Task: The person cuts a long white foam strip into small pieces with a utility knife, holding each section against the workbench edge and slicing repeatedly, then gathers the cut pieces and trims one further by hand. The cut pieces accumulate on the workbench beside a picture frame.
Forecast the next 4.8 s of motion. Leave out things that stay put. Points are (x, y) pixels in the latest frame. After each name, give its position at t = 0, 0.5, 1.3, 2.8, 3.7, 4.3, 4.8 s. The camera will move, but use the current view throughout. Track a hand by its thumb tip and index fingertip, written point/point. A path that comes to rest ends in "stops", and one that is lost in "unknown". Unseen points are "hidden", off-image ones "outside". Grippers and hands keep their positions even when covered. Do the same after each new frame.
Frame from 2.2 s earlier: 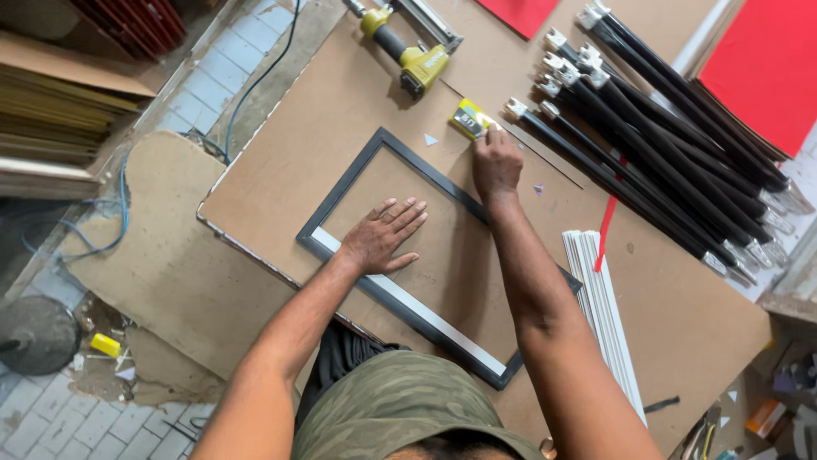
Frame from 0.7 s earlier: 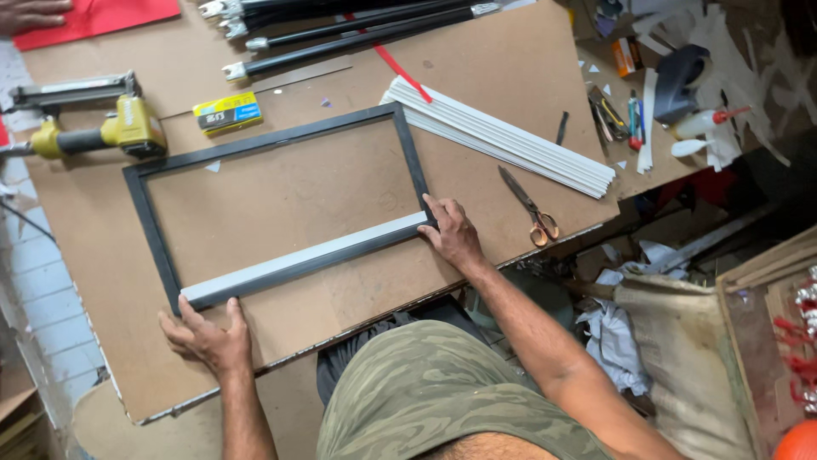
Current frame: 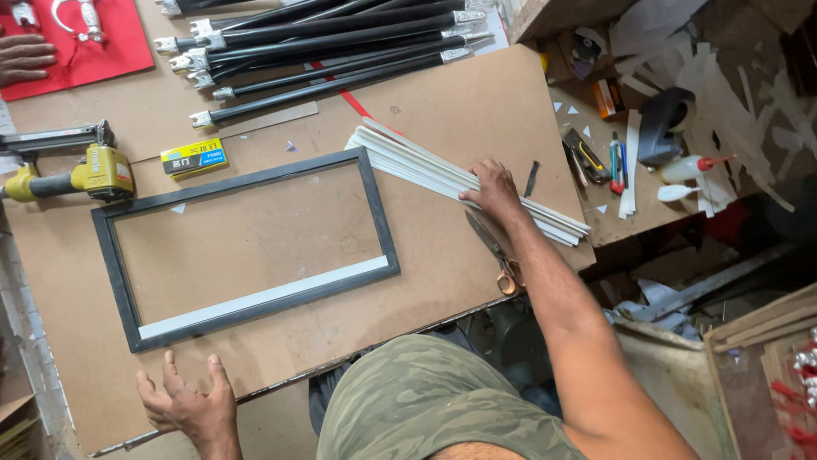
small stack of white foam strips: (475, 179) (473, 182) (479, 182) (306, 329) (299, 331) (304, 330) (309, 328)
left hand: (217, 361)/(173, 361) (248, 401)/(216, 403) (249, 379)/(215, 370) (248, 354)/(241, 345) (186, 376)/(151, 366) (184, 375)/(145, 369) (181, 385)/(176, 368)
right hand: (456, 195)/(468, 171) (460, 191)/(462, 173) (463, 182)/(467, 168) (347, 323)/(325, 310) (304, 332)/(289, 317) (305, 333)/(290, 313) (304, 337)/(289, 320)

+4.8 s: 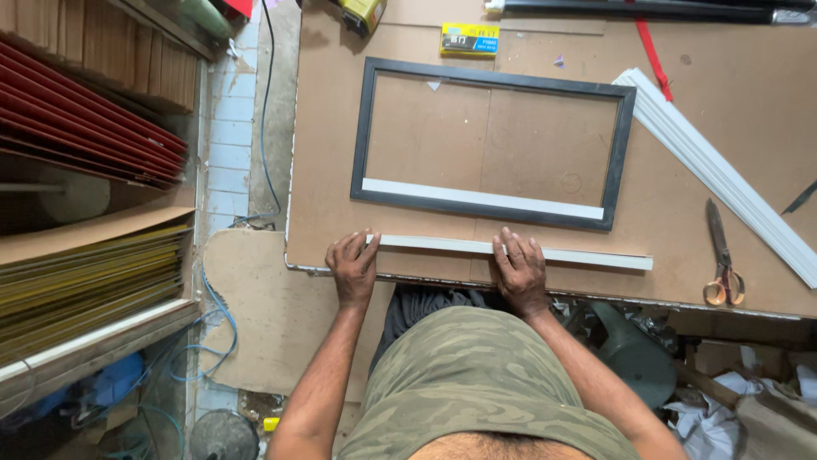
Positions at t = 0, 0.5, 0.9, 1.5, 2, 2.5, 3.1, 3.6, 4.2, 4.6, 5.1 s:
single white foam strip: (483, 199) (483, 199) (483, 199) (483, 199) (483, 199) (483, 199) (483, 199) (483, 199) (483, 199) (483, 199) (466, 188)
small stack of white foam strips: (508, 249) (500, 250) (507, 252) (508, 254) (495, 252) (478, 244) (485, 247) (483, 243) (479, 240) (470, 240) (479, 239)
left hand: (372, 249)/(379, 232) (370, 251)/(376, 234) (368, 252)/(373, 234) (365, 248)/(367, 234) (363, 248)/(365, 233) (352, 246)/(352, 229) (358, 240)/(357, 231) (356, 235)/(343, 223) (353, 226)/(338, 220) (350, 225)/(336, 219) (357, 220)/(342, 215)
right hand: (494, 256)/(493, 234) (619, 269)/(614, 242) (623, 273)/(657, 251) (626, 273)/(658, 250) (634, 276)/(628, 253) (624, 270)/(615, 246) (624, 255)/(622, 245) (623, 252)/(627, 240) (622, 250)/(625, 246) (608, 229)/(623, 213) (547, 205)/(554, 193)

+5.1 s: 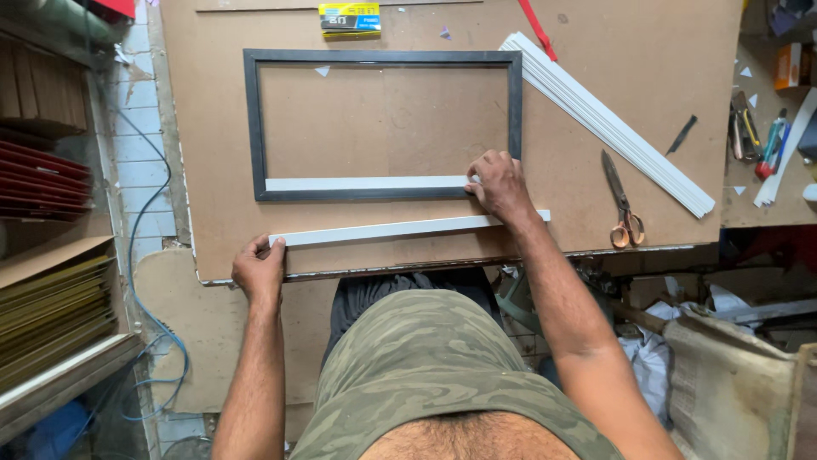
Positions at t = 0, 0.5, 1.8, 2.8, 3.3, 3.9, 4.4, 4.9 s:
left hand: (282, 231)/(266, 228) (281, 226)/(238, 217) (281, 238)/(273, 230) (272, 240)/(265, 237) (269, 240)/(262, 238) (262, 243)/(256, 241) stops
right hand: (466, 186)/(470, 175) (472, 186)/(476, 177) (504, 215)/(515, 207) (507, 226)/(512, 209) (504, 229)/(516, 205) (502, 229)/(506, 217) (496, 226)/(502, 219) (496, 222)/(503, 216)

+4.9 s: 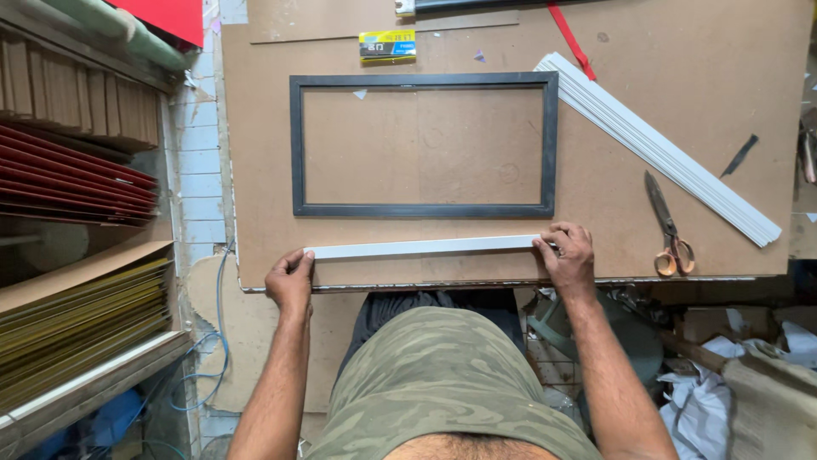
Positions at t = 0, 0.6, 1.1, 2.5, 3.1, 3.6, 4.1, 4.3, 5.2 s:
small stack of white foam strips: (442, 245) (435, 253) (452, 250) (459, 243) (439, 249) stops
teal utility knife: outside outside hidden (652, 240) (574, 247) (573, 259) (572, 261) (573, 260) (562, 258)
left hand: (310, 249)/(305, 246) (483, 254)/(485, 227) (523, 258)/(532, 243) (533, 251)/(523, 242) (526, 255)/(521, 244) (528, 254)/(532, 236) stops
right hand: (538, 242)/(545, 236) (536, 246)/(546, 226) (541, 251)/(565, 219) (617, 256)/(618, 252) (544, 244)/(560, 250) (554, 266)/(563, 252) (548, 275)/(561, 250) (550, 269)/(565, 245) (540, 267)/(549, 242)

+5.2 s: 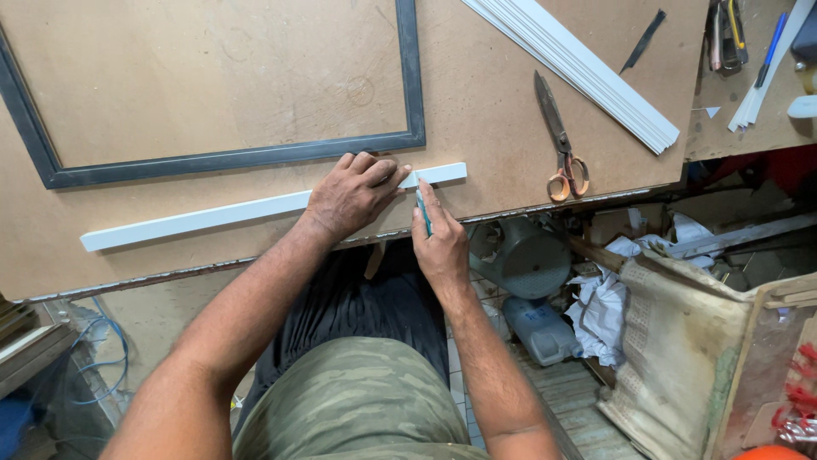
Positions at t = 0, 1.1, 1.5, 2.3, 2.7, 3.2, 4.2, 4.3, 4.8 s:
teal utility knife: (421, 207) (429, 235) (429, 204) (425, 227) (432, 213) (426, 210) (427, 215) (428, 215) (426, 235)
right hand: (416, 210)/(423, 176) (425, 232)/(432, 202) (420, 204)/(431, 177) (418, 231)/(425, 203) (424, 213)/(433, 185) (418, 213)/(426, 183) (419, 214)/(427, 184) (419, 214)/(427, 182) (418, 234)/(426, 204)

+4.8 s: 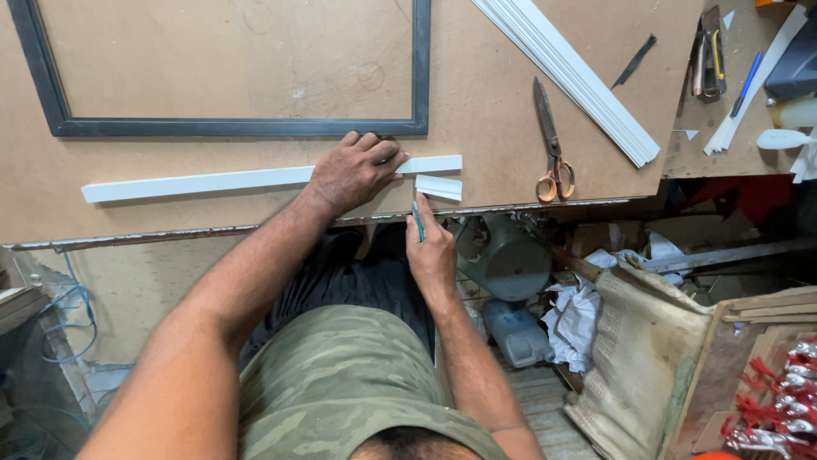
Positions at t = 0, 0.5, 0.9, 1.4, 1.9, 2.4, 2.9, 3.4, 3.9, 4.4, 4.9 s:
teal utility knife: (417, 218) (421, 200) (419, 212) (431, 206) (419, 198) (423, 213) (418, 198) (424, 218) (419, 196) (418, 217) (419, 200)
right hand: (410, 217)/(420, 190) (412, 196)/(423, 166) (412, 208)/(422, 179) (421, 208)/(435, 182) (413, 198)/(424, 168) (416, 212)/(429, 186) (411, 195)/(421, 165) (416, 215)/(429, 187) (412, 196)/(420, 164) (412, 218)/(424, 191) (411, 199)/(421, 169)

